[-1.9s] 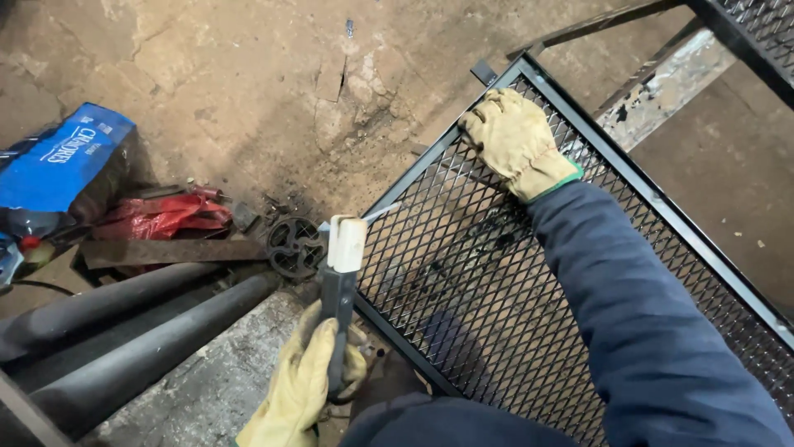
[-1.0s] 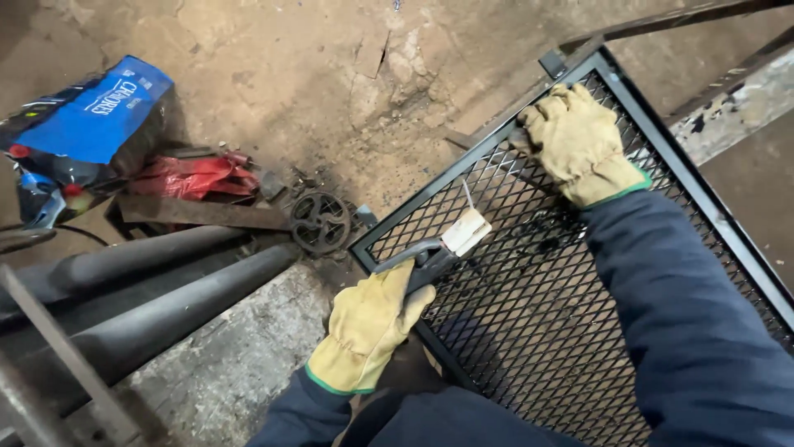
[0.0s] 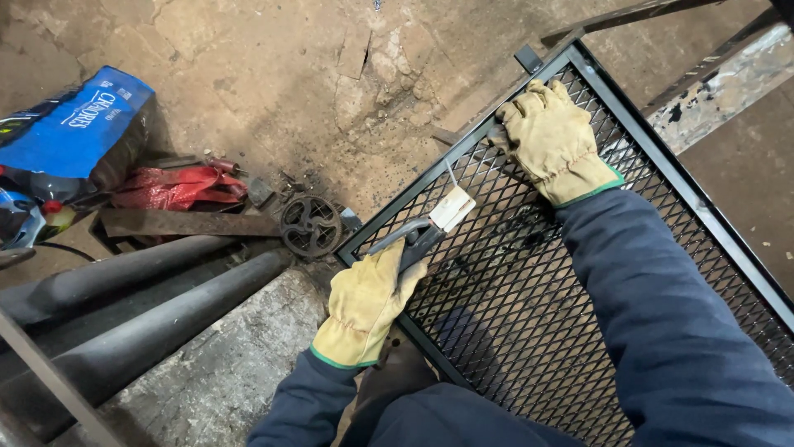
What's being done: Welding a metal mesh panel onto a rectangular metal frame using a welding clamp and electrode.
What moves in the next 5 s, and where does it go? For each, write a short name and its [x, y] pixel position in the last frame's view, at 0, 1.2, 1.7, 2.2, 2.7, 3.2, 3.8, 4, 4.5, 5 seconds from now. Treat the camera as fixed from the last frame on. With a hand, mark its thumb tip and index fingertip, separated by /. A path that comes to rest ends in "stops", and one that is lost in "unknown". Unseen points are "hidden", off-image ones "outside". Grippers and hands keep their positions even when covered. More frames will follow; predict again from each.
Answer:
black and white electrode holder with welding rod: [424, 238] [420, 229] [415, 232] [416, 231] [391, 236] [386, 238] [365, 248] [370, 247] [372, 230] [440, 225]
left hand: [423, 267]/[401, 234] [418, 256]/[403, 229] [420, 267]/[403, 232] [406, 263]/[393, 232] [393, 266]/[367, 240] [389, 269]/[360, 243] [370, 279]/[354, 257] [374, 279]/[347, 250] [386, 275]/[360, 237] [435, 262]/[429, 209]
right hand: [497, 140]/[507, 115] [508, 157]/[517, 137] [503, 165]/[513, 145] [494, 139]/[505, 112] [495, 140]/[506, 112] [494, 139]/[504, 111] [556, 75]/[585, 35] [544, 83]/[580, 44] [561, 69]/[569, 65] [572, 79]/[572, 82]

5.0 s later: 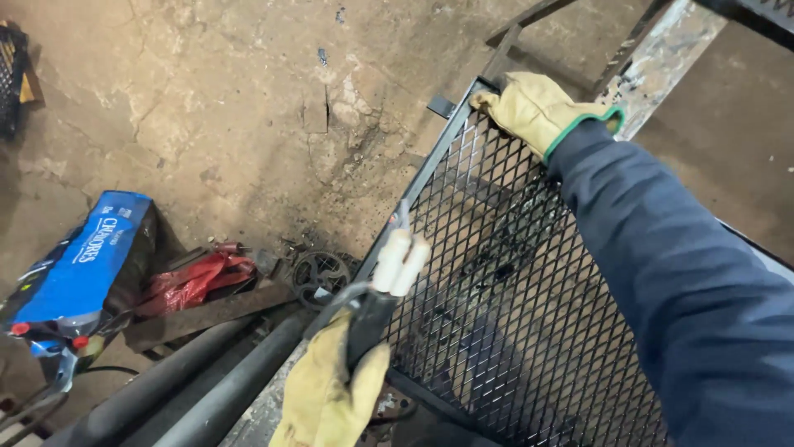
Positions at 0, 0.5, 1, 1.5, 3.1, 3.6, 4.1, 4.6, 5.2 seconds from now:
black and white electrode holder with welding rod: [376, 313] [455, 216] [459, 203] [463, 197] [452, 194] [449, 194] [447, 194] [387, 319] [322, 409]
left hand: [379, 352]/[361, 301] [458, 257]/[425, 215] [466, 237]/[431, 207] [470, 231]/[435, 196] [458, 223]/[424, 200] [459, 226]/[422, 198] [455, 230]/[420, 206] [406, 346]/[375, 324] [350, 431]/[317, 425]
right hand: [496, 102]/[499, 103] [481, 89]/[515, 111] [477, 90]/[513, 106] [485, 93]/[512, 110] [500, 130]/[522, 134] [509, 148]/[529, 146] [516, 150]/[538, 144] [522, 82]/[550, 71] [455, 117]/[485, 82]

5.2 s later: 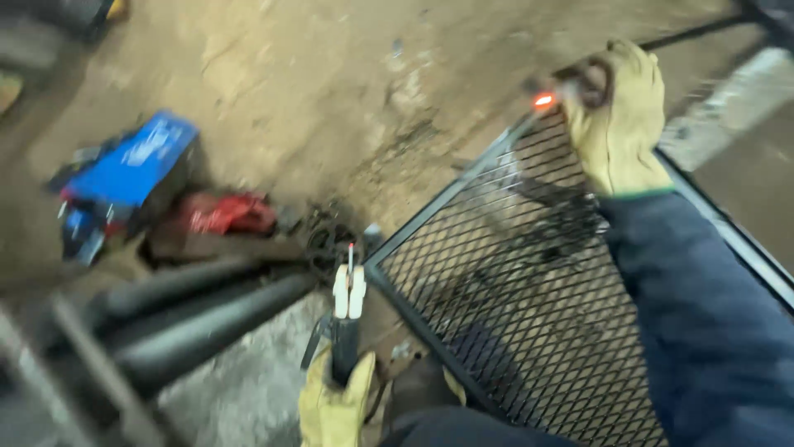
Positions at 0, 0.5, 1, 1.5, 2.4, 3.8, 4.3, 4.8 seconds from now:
black and white electrode holder with welding rod: [345, 333] [313, 360] [321, 366] [330, 354] [341, 324] [354, 308] [348, 311] [336, 316]
left hand: [367, 359]/[336, 346] [330, 387]/[307, 370] [323, 395]/[307, 364] [332, 380]/[315, 345] [340, 347]/[321, 330] [348, 343]/[328, 323] [333, 360]/[321, 330] [320, 365]/[327, 342]
right hand: [561, 86]/[598, 61] [406, 244]/[427, 223] [403, 248]/[421, 228] [403, 243]/[417, 228] [403, 244]/[422, 225] [408, 235]/[422, 220] [440, 228]/[450, 219] [446, 230]/[455, 223]

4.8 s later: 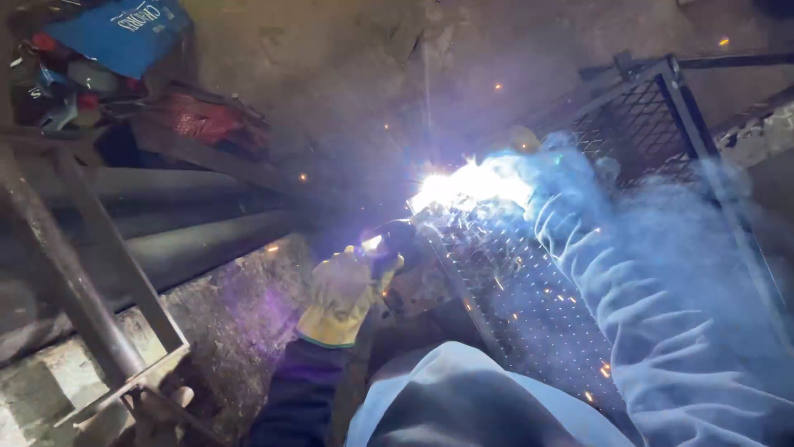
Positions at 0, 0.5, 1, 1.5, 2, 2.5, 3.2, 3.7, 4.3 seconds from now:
black and white electrode holder with welding rod: [395, 240] [390, 249] [345, 269] [344, 274] [333, 275] [377, 292] [551, 344] [504, 318] [494, 304]
left hand: [366, 287]/[386, 263] [387, 268]/[371, 243] [346, 291]/[341, 273] [350, 295]/[344, 278] [350, 297]/[335, 286] [390, 317]/[387, 312] [549, 375]/[536, 367] [511, 346]/[489, 352] [490, 329]/[479, 326]
right hand: [487, 185]/[498, 180] [481, 175]/[492, 173] [483, 169]/[490, 170] [474, 181]/[489, 170] [462, 185]/[478, 162] [498, 247]/[515, 202] outside outside outside

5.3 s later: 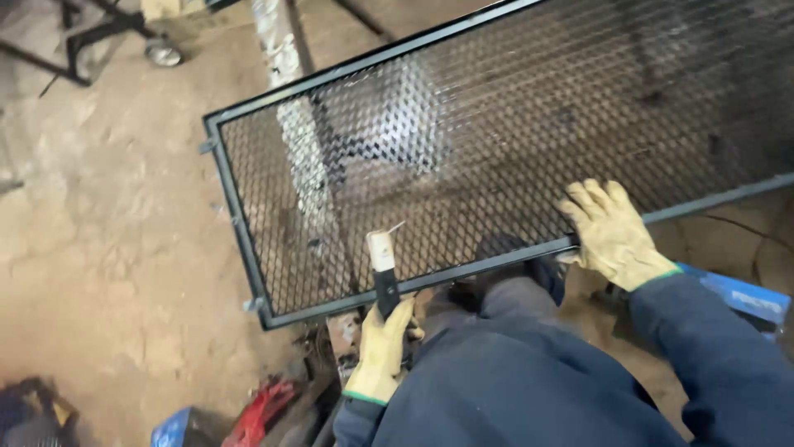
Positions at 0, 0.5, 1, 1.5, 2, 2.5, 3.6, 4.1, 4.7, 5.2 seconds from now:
black and white electrode holder with welding rod: [386, 288] [389, 281] [476, 245] [616, 184] [759, 80] [648, 84] [549, 34] outside outside outside
black welding cable: hidden hidden hidden [562, 292] [564, 290] [722, 357] hidden hidden hidden hidden
left hand: [406, 301]/[410, 300] [410, 294]/[409, 297] [496, 267]/[490, 270] [643, 207]/[631, 203] [763, 150]/[778, 128] [654, 114]/[690, 98] [580, 48]/[546, 54] outside outside outside
right hand: [566, 265]/[564, 202] [569, 266]/[561, 199] [574, 257]/[572, 201] [640, 308]/[630, 271] [650, 254]/[645, 259] [792, 292]/[782, 287] outside unknown

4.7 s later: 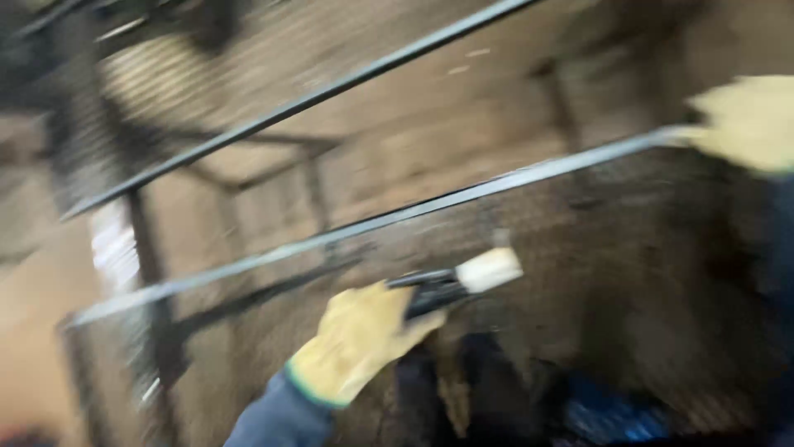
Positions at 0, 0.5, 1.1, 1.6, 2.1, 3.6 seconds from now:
black and white electrode holder with welding rod: [437, 289] [488, 244] [514, 227] [514, 220] [520, 217] [514, 217]
left hand: [439, 318]/[417, 295] [495, 275]/[482, 227] [512, 253]/[485, 230] [511, 243]/[485, 222] [515, 240]/[494, 210] [513, 235]/[487, 214]
right hand: [673, 143]/[683, 112] [667, 150]/[696, 125] [665, 155]/[711, 134] [662, 155]/[709, 132] [657, 158]/[707, 134] [623, 212]/[659, 195]

